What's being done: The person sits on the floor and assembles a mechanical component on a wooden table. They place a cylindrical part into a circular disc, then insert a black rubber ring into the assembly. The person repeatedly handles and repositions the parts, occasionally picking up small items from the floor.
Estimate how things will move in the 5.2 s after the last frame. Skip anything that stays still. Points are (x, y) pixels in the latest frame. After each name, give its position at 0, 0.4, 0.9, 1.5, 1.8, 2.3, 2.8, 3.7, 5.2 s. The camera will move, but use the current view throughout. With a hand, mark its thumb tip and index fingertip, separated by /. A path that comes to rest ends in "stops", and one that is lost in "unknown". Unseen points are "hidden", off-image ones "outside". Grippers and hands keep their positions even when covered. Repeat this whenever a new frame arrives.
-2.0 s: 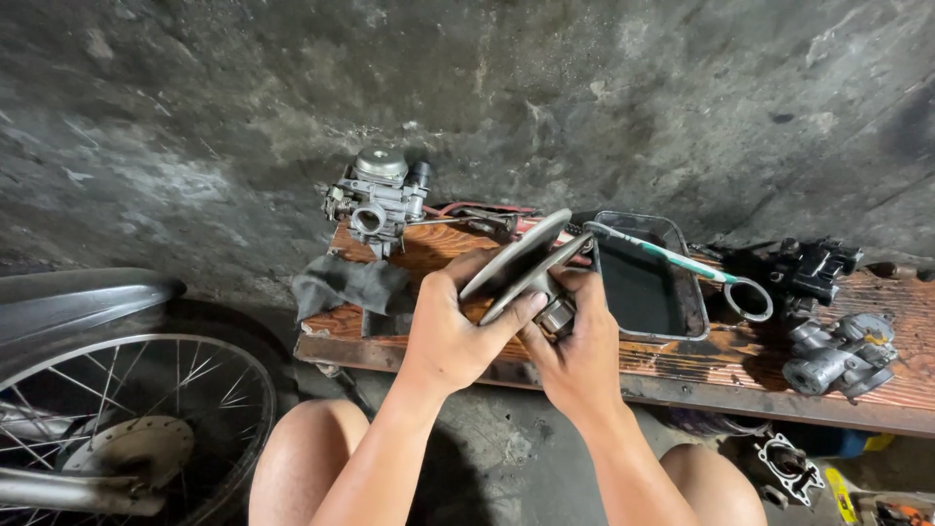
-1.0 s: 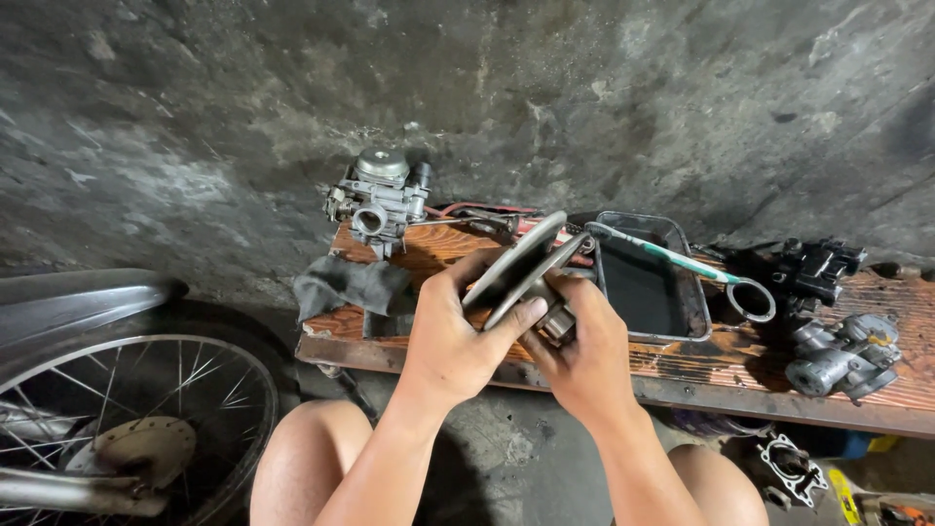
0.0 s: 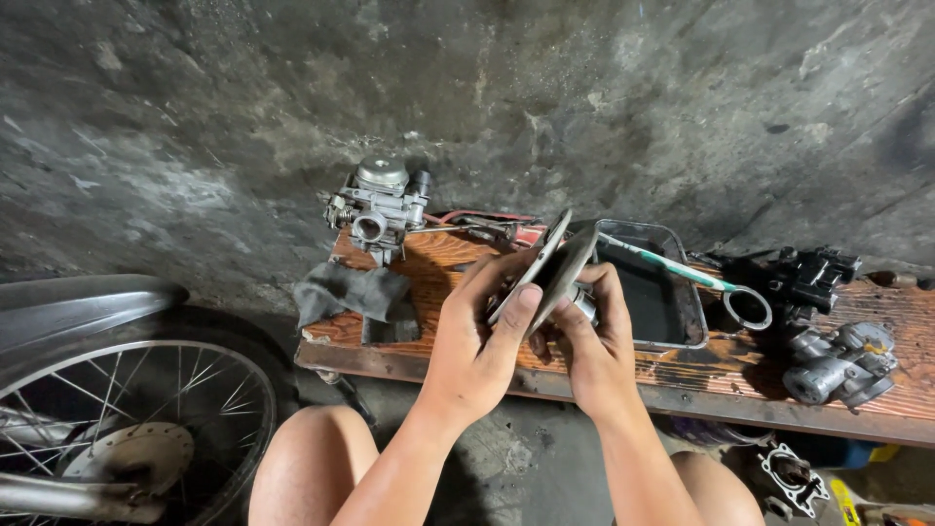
metal double-disc pulley assembly: (552, 276) (551, 274) (543, 274) (527, 281) (529, 281) (530, 284) (517, 277) (480, 259) (500, 279)
left hand: (521, 281)/(542, 258) (526, 275)/(541, 248) (537, 278)/(546, 253) (534, 309)/(514, 255) (533, 307)/(516, 265) (540, 307)/(517, 270) (534, 297)/(505, 265) (497, 264)/(463, 234) (504, 301)/(478, 275)
right hand: (557, 297)/(558, 282) (535, 339)/(594, 244) (491, 372)/(587, 226) (477, 372)/(574, 238) (475, 373)/(577, 230) (472, 374)/(574, 236) (482, 362)/(562, 235) (554, 302)/(550, 272) (547, 284)/(548, 277)

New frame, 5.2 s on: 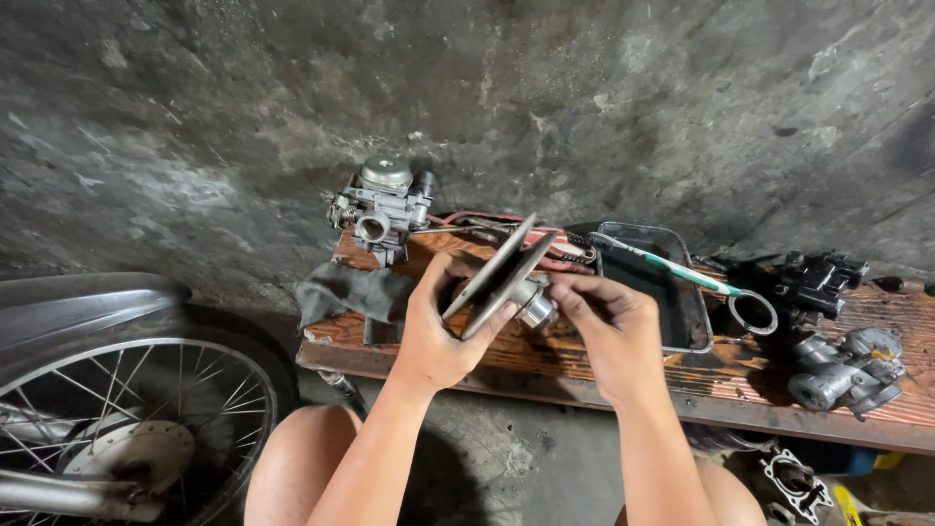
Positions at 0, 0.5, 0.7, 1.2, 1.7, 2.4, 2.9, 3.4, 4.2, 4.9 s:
metal double-disc pulley assembly: (504, 283) (508, 294) (513, 298) (486, 298) (490, 303) (494, 300) stops
left hand: (508, 305)/(482, 279) (514, 324)/(489, 293) (525, 339)/(497, 294) (481, 297)/(462, 301) (485, 308)/(464, 310) (487, 290)/(465, 298) (483, 291)/(464, 300) (490, 292)/(468, 300) (497, 295)/(477, 302) (491, 287)/(470, 303)
right hand: (552, 288)/(552, 282) (542, 297)/(541, 295) (544, 301)/(542, 301) (540, 306)/(541, 301) (511, 314)/(517, 313) (526, 313)/(514, 314) (527, 322)/(518, 319) (530, 313)/(528, 313) (529, 315)/(527, 316) (530, 308)/(524, 305)

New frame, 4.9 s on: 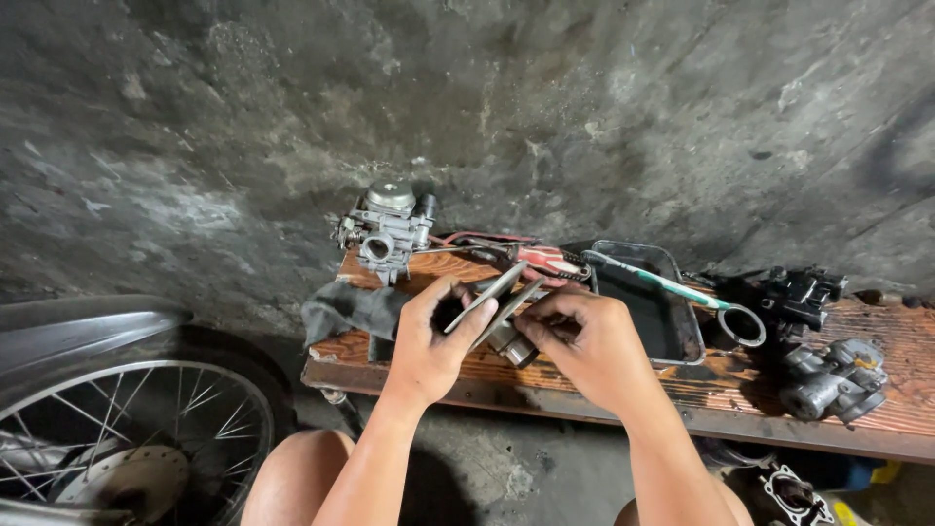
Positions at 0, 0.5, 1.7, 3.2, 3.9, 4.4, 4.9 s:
metal double-disc pulley assembly: (498, 310) (500, 311) (487, 301) (490, 299) stops
left hand: (492, 301)/(472, 317) (497, 304)/(477, 317) (479, 278)/(489, 276) (484, 266)/(492, 271) (494, 257)/(491, 275) (493, 255)/(494, 258) (495, 259)/(498, 274)
right hand: (529, 321)/(523, 318) (530, 326)/(525, 324) (498, 340)/(513, 297) (493, 328)/(517, 286) (485, 326)/(514, 285) (488, 326)/(515, 283) (489, 330)/(511, 290)

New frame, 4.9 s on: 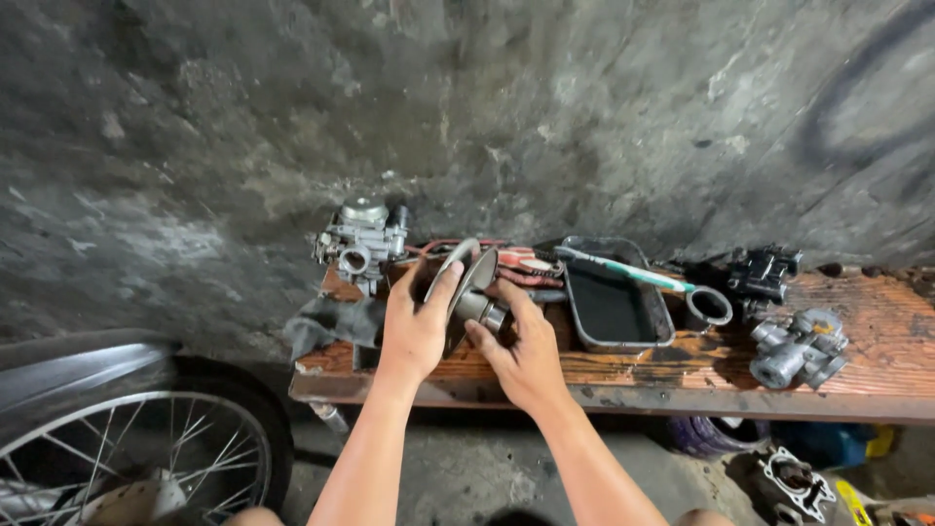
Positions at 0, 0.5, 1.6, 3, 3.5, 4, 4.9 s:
metal double-disc pulley assembly: (467, 289) (466, 292) (456, 344) (465, 337) (464, 336) (466, 333) (467, 329)
left hand: (463, 253)/(470, 269) (453, 266)/(456, 286) (469, 372)/(465, 301) (492, 340)/(457, 306) (463, 344)/(446, 311) (459, 337)/(447, 311) (459, 330)/(444, 305)
right hand: (468, 325)/(487, 286) (463, 329)/(482, 287) (457, 357)/(462, 314) (526, 368)/(520, 330) (525, 376)/(517, 331) (521, 372)/(519, 329) (522, 358)/(519, 325)

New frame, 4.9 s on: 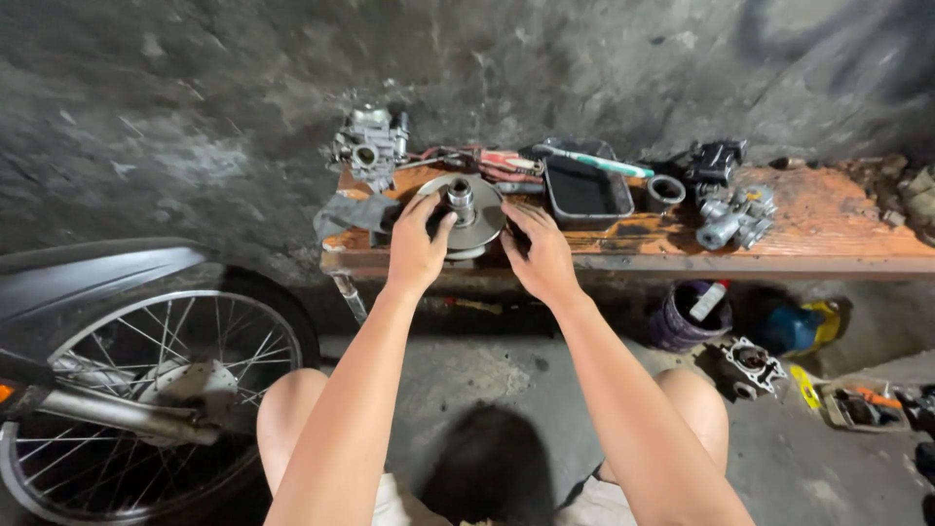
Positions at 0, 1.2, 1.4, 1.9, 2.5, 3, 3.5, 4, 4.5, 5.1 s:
left hand: (453, 214)/(440, 198) (475, 211)/(445, 188) (477, 211)/(445, 186) (476, 214)/(446, 193) (474, 212)/(447, 191) (477, 213)/(448, 196) (478, 219)/(451, 198) (551, 202)/(545, 167) (660, 228)/(664, 203) (633, 222)/(638, 199)
right hand: (506, 234)/(502, 208) (502, 237)/(500, 209) (503, 237)/(501, 209) (512, 242)/(506, 213) (522, 242)/(507, 212) (517, 243)/(507, 213) (519, 237)/(505, 224) (663, 216)/(663, 193) (664, 225)/(665, 199) (663, 215)/(665, 197)

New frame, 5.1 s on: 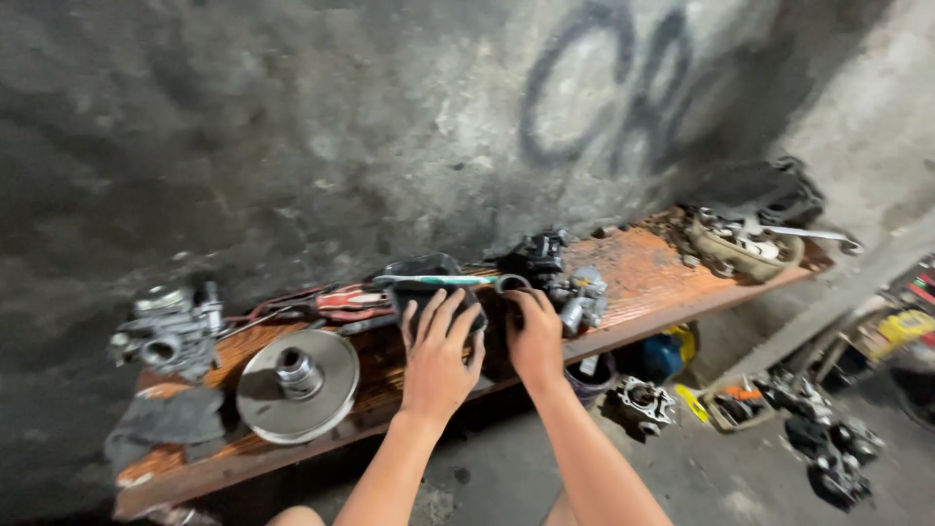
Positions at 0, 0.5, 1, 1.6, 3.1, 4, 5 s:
cylindrical metal collar sleeve: (513, 289) (512, 293) (511, 294) (512, 295) (331, 293) (321, 301) (295, 284)
gray cloth rag: (167, 421) (167, 421) (167, 421) (167, 421) (167, 421) (167, 421) (127, 372)
left hand: (480, 331)/(477, 308) (470, 341)/(472, 324) (467, 342)/(470, 327) (467, 342)/(471, 331) (330, 325)/(307, 285) (270, 322)/(243, 304) (118, 350)/(96, 353)
right hand: (510, 310)/(505, 294) (513, 310)/(507, 297) (511, 307)/(507, 299) (515, 309)/(508, 299) (352, 298)/(354, 285) (320, 321)/(332, 285) (302, 291)/(299, 284)

